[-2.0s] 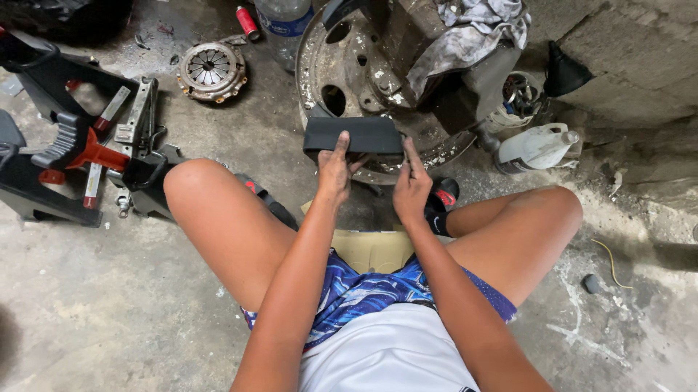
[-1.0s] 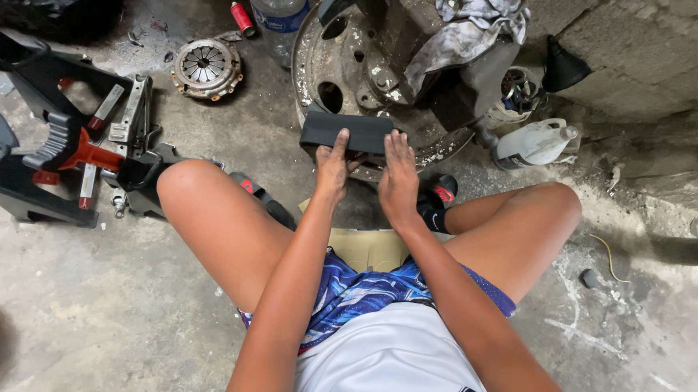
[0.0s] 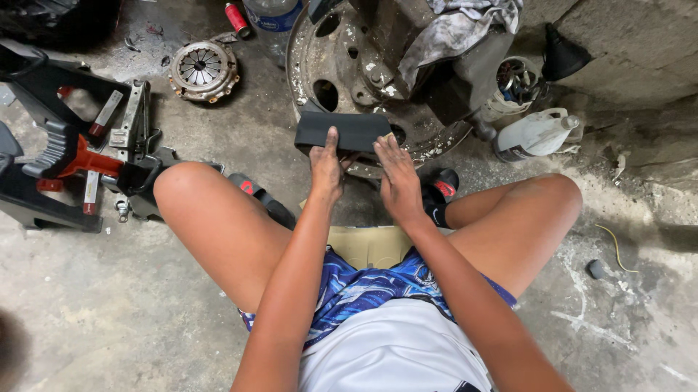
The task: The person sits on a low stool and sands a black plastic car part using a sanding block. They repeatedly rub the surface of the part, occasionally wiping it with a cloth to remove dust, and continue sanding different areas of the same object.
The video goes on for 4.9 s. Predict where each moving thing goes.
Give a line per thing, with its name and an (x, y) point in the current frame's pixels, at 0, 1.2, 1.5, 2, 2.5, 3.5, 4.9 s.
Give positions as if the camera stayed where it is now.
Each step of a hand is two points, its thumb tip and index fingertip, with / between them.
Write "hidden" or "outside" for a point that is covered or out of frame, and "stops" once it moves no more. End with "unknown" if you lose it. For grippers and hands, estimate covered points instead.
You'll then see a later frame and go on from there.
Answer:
black plastic car part: (344, 132) (357, 126) (364, 119) (366, 116) (366, 113) stops
folded yellow and gray sandpaper: (387, 140) (395, 180) (402, 173) (403, 177) (400, 153) stops
left hand: (333, 128)/(342, 131) (351, 110)/(351, 105) (352, 103)/(345, 101) (369, 119)/(370, 114) (369, 115)/(368, 111) (369, 116)/(371, 118) (370, 116)/(374, 118)
right hand: (389, 172)/(377, 143) (389, 187)/(398, 168) (407, 173)/(414, 159) (410, 171)/(420, 145) (392, 152)/(401, 145) (391, 151)/(395, 153) (397, 155)/(396, 157)

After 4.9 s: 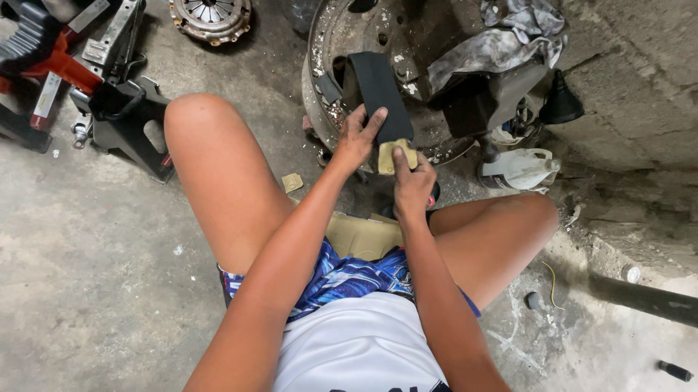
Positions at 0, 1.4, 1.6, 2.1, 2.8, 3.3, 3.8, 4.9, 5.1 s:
folded yellow and gray sandpaper: (396, 157) (398, 162) (382, 158) (382, 158) (381, 171) (380, 171) (376, 169) (390, 170) (414, 149)
right hand: (397, 155)/(394, 157) (399, 160)/(393, 163) (388, 152)/(383, 163) (390, 152)/(384, 163) (389, 161)/(382, 173) (386, 160)/(381, 172) (382, 160)/(376, 173) (400, 153)/(396, 165) (423, 141)/(411, 150)

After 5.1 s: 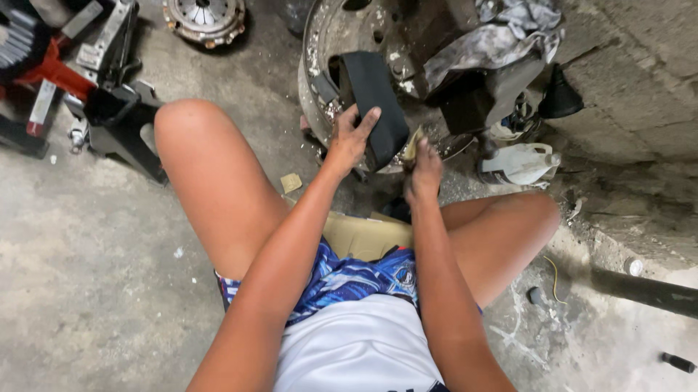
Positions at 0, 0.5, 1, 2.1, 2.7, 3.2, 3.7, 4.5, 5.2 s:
folded yellow and gray sandpaper: (412, 147) (390, 169) (383, 171) (390, 166) (381, 143) (396, 170) (386, 148) (399, 175) (387, 130)
left hand: (379, 108)/(381, 110) (374, 110)/(374, 111) (371, 110)/(374, 112) (367, 113)/(371, 115) (374, 109)/(376, 116) (374, 110)/(376, 113) (375, 112)/(378, 116) (368, 110)/(372, 114) (368, 95)/(380, 102)
right hand: (421, 139)/(410, 148) (404, 151)/(400, 165) (388, 152)/(385, 166) (385, 160)/(388, 161) (374, 140)/(386, 140) (390, 168)/(394, 167) (376, 146)/(385, 142) (392, 166)/(403, 163) (381, 131)/(390, 127)

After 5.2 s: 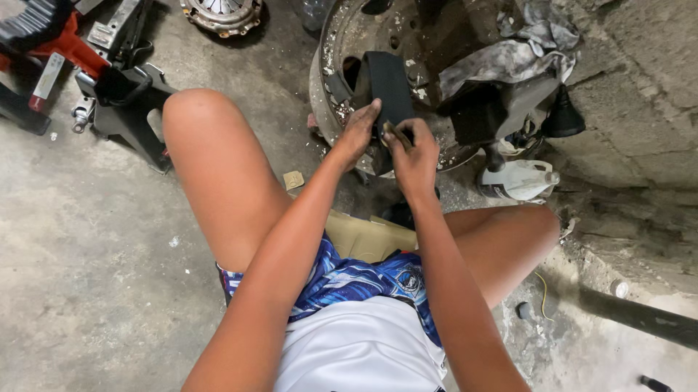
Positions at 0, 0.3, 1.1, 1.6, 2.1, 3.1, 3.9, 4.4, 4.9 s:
folded yellow and gray sandpaper: (396, 135) (390, 114) (387, 112) (404, 129) (406, 147) (387, 73) (413, 161) (390, 148) (423, 149)
left hand: (379, 99)/(389, 107) (377, 95)/(387, 114) (373, 91)/(381, 108) (378, 93)/(387, 109) (382, 93)/(387, 111) (372, 116)/(379, 121) (379, 102)/(378, 116) (383, 102)/(384, 109) (384, 102)/(381, 117)
right hand: (390, 136)/(399, 132) (384, 109)/(395, 110) (380, 107)/(391, 104) (393, 122)/(403, 122) (396, 143)/(405, 140) (376, 67)/(391, 69) (416, 153)/(423, 151) (394, 138)/(402, 139) (440, 139)/(439, 142)

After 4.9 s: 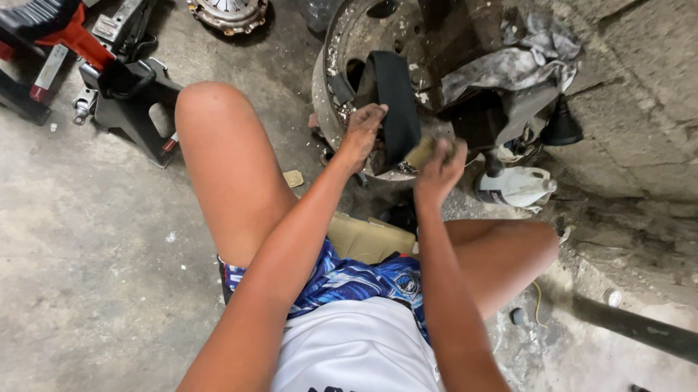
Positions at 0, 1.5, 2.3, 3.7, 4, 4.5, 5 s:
black plastic car part: (394, 109) (384, 117) (403, 162) (351, 161) (341, 140) (340, 131) (339, 131)
folded yellow and gray sandpaper: (423, 152) (429, 161) (446, 143) (381, 134) (345, 147) (314, 148) (325, 147)
left hand: (386, 105)/(382, 120) (369, 125)/(347, 100) (394, 181)/(384, 156) (340, 176)/(333, 147) (321, 165)/(309, 141) (317, 160)/(308, 137) (319, 159)/(308, 137)
right hand: (440, 144)/(439, 146) (429, 161)/(438, 154) (441, 156)/(449, 127) (381, 157)/(385, 128) (363, 171)/(344, 141) (330, 182)/(316, 146) (343, 174)/(332, 143)

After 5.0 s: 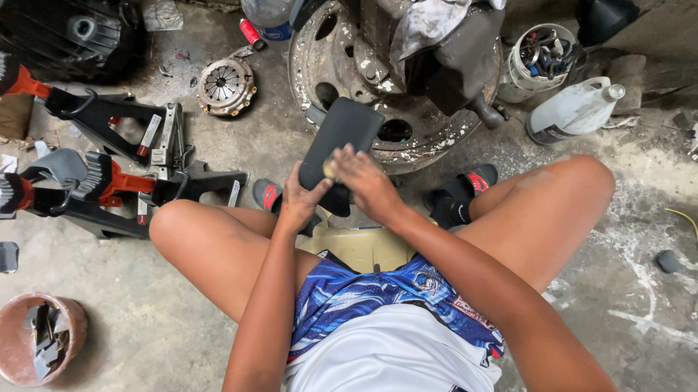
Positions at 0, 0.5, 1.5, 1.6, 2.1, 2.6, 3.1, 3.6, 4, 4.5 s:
black plastic car part: (339, 148) (341, 152) (347, 158) (345, 159) (342, 155) (337, 150) (344, 146) (350, 150) (358, 155) (359, 155)
folded yellow and gray sandpaper: (333, 169) (360, 158) (392, 130) (380, 135) (384, 134) (351, 170) (345, 193) (389, 134) (427, 115) (395, 125)
left hand: (331, 182)/(317, 166) (328, 183)/(313, 165) (333, 187)/(322, 170) (334, 187)/(322, 169) (332, 185)/(320, 170) (312, 166)/(297, 160) (315, 162)/(320, 165) (323, 161)/(325, 163) stops
right hand: (362, 184)/(335, 162) (377, 168)/(358, 149) (410, 139)/(389, 118) (400, 152)/(378, 131) (401, 140)/(379, 119) (372, 177)/(345, 168) (365, 204)/(336, 199) (407, 142)/(385, 126) (439, 121)/(438, 103) (394, 146)/(397, 133)

